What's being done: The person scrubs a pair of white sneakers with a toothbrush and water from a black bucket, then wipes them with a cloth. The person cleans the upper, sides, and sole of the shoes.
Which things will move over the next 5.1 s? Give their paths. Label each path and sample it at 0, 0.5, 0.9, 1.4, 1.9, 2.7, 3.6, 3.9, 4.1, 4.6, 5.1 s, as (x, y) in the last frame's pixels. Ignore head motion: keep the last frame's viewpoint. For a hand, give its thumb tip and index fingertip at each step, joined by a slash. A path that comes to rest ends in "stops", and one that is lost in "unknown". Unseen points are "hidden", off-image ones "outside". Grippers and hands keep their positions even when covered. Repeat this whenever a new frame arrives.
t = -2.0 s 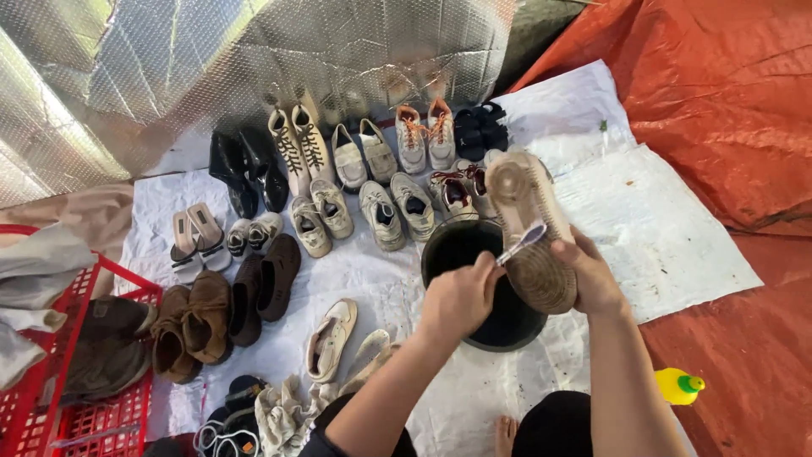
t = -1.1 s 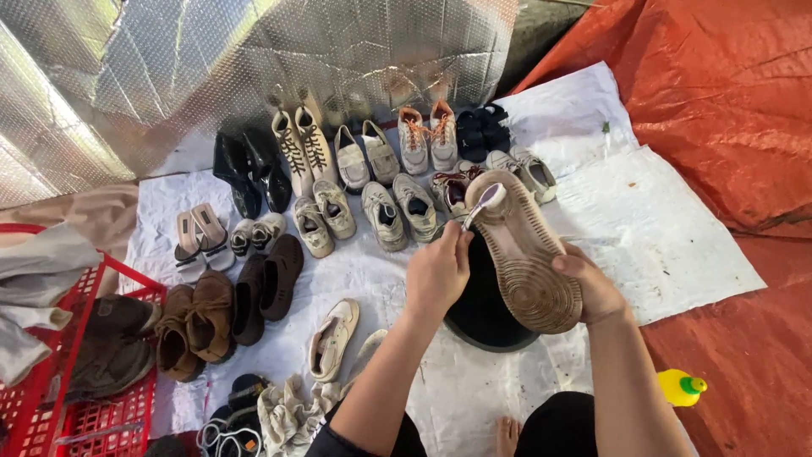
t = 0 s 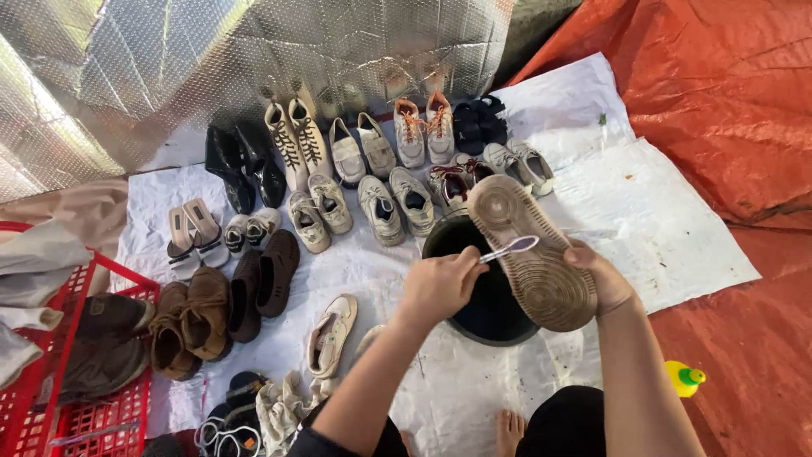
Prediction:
white sneaker with tan sole: (532, 253) (550, 244) (533, 242) (542, 243) (539, 232) (535, 207) (563, 204) (579, 197) (555, 196) (553, 203) (574, 202)
white and purple toothbrush: (497, 254) (456, 234) (478, 228) (476, 232) (484, 234) (519, 255) (539, 276) (540, 275) (522, 242) (462, 206) (485, 296)
left hand: (475, 261)/(466, 264) (448, 248)/(442, 249) (471, 248)/(463, 250) (476, 254)/(465, 254) (480, 253)/(466, 257) (505, 276)/(492, 277) (522, 292)/(509, 291) (527, 296)/(512, 297) (516, 276)/(502, 277) (463, 235)/(461, 244) (476, 308)/(471, 310)
right hand: (557, 253)/(534, 233) (573, 249)/(541, 224) (565, 255)/(526, 229) (581, 249)/(530, 235) (573, 233)/(537, 218) (574, 205)/(526, 195) (607, 193)/(559, 185) (619, 192)/(575, 179) (602, 197)/(555, 183) (611, 195)/(554, 180) (632, 214)/(570, 190)

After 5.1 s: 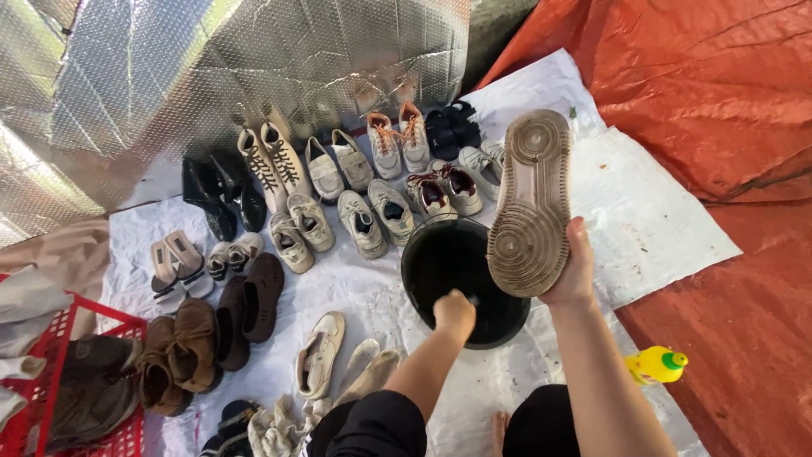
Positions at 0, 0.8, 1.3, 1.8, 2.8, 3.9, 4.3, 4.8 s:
white sneaker with tan sole: (532, 203) (542, 196) (489, 203) (513, 191) (521, 188) (534, 181) (547, 178) (531, 182)
white and purple toothbrush: (471, 301) (478, 260) (450, 244) (464, 259) (479, 253) (498, 271) (479, 265) (492, 269)
left hand: (463, 314)/(459, 316) (469, 283)/(468, 305) (447, 267)/(450, 284) (457, 278)/(462, 293) (476, 274)/(475, 290) (486, 284)/(482, 301) (472, 285)/(472, 308) (487, 284)/(478, 302)
right hand: (585, 209)/(528, 191) (563, 220)/(527, 188) (517, 211)/(490, 182) (536, 208)/(511, 178) (538, 204)/(518, 180) (542, 195)/(531, 180) (554, 196)/(540, 175) (548, 196)/(529, 178)

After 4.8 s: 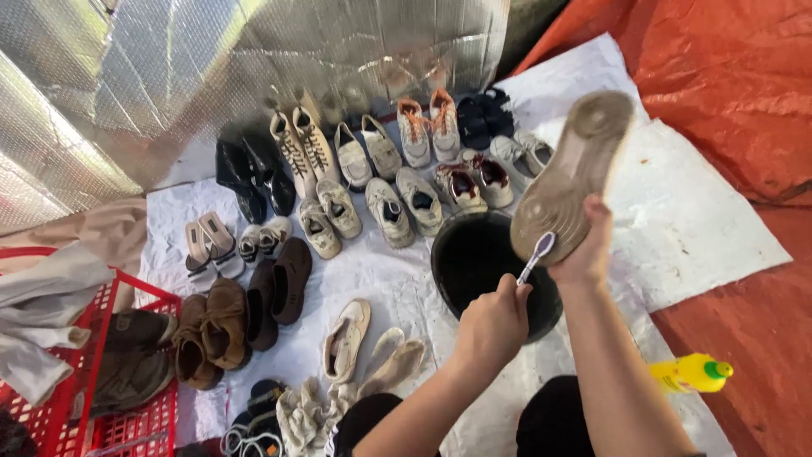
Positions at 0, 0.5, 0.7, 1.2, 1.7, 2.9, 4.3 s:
white sneaker with tan sole: (575, 176) (525, 189) (513, 198) (517, 193) (518, 199) (519, 214) (525, 213)
white and purple toothbrush: (529, 267) (530, 264) (526, 245) (519, 252) (500, 238) (519, 262) (497, 233)
left hand: (523, 282)/(513, 300) (520, 282)/(505, 296) (517, 266)/(504, 283) (512, 274)/(497, 288) (500, 263)/(489, 278) (507, 279)/(494, 291) (494, 263)/(480, 270)
right hand: (595, 192)/(572, 172) (565, 178)/(517, 180) (550, 190)/(512, 192) (556, 180)/(518, 179) (554, 189)/(521, 191) (541, 190)/(511, 206) (564, 191)/(528, 191)

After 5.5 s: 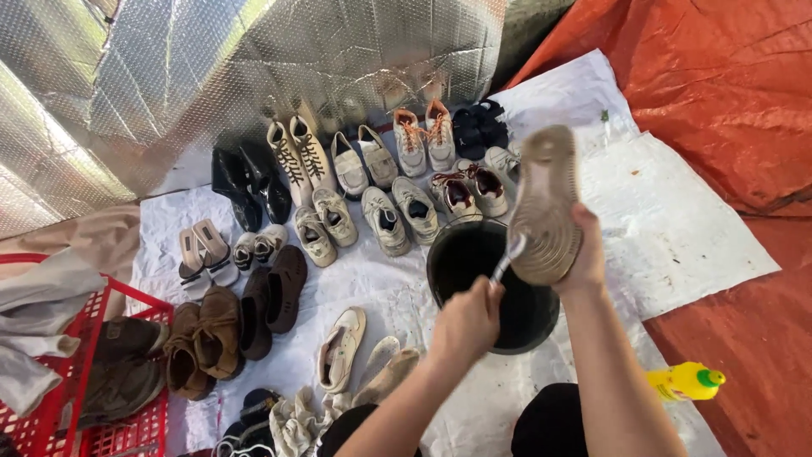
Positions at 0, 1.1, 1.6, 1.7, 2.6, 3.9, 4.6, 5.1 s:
white sneaker with tan sole: (546, 206) (560, 208) (545, 202) (535, 208) (534, 203) (591, 190) (548, 191) (550, 189)
white and purple toothbrush: (504, 264) (517, 275) (517, 286) (520, 282) (527, 283) hidden hidden hidden
dirty off-white cloth: (303, 420) (303, 420) (303, 420) (303, 420) (303, 420) (311, 427) (299, 427) (284, 212)
left hand: (498, 282)/(488, 298) (510, 295)/(501, 316) (505, 301)/(490, 312) (506, 296)/(491, 304) (514, 301)/(498, 311) outside/(350, 445) (284, 434)/(275, 411) (211, 221)/(221, 190)
right hand: (573, 198)/(541, 191) (587, 203)/(563, 191) (575, 196)/(538, 189) (569, 194)/(532, 188) (571, 195)/(538, 186) (604, 201)/(609, 185) (589, 205)/(554, 178) (600, 199)/(553, 177)

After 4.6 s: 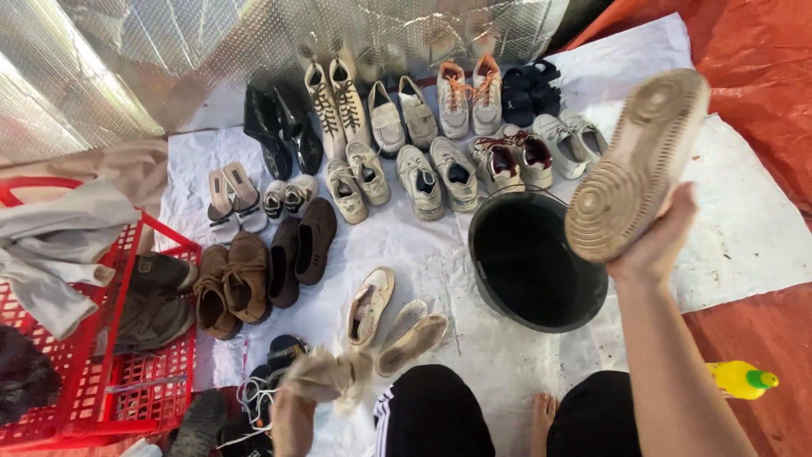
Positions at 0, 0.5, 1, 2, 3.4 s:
white sneaker with tan sole: (637, 165) (639, 163) (636, 167) (616, 180) (609, 182)
dirty off-white cloth: (327, 377) (350, 160) (430, 210) (294, 200) (315, 318)
left hand: (313, 382)/(304, 360) (275, 161)/(287, 128) (432, 142)/(423, 137) (309, 159)/(310, 162) (569, 359)/(547, 341)
right hand: (688, 185)/(644, 152) (702, 180)/(642, 150) (704, 177)/(638, 152) (682, 180)/(621, 158) (682, 194)/(612, 156)

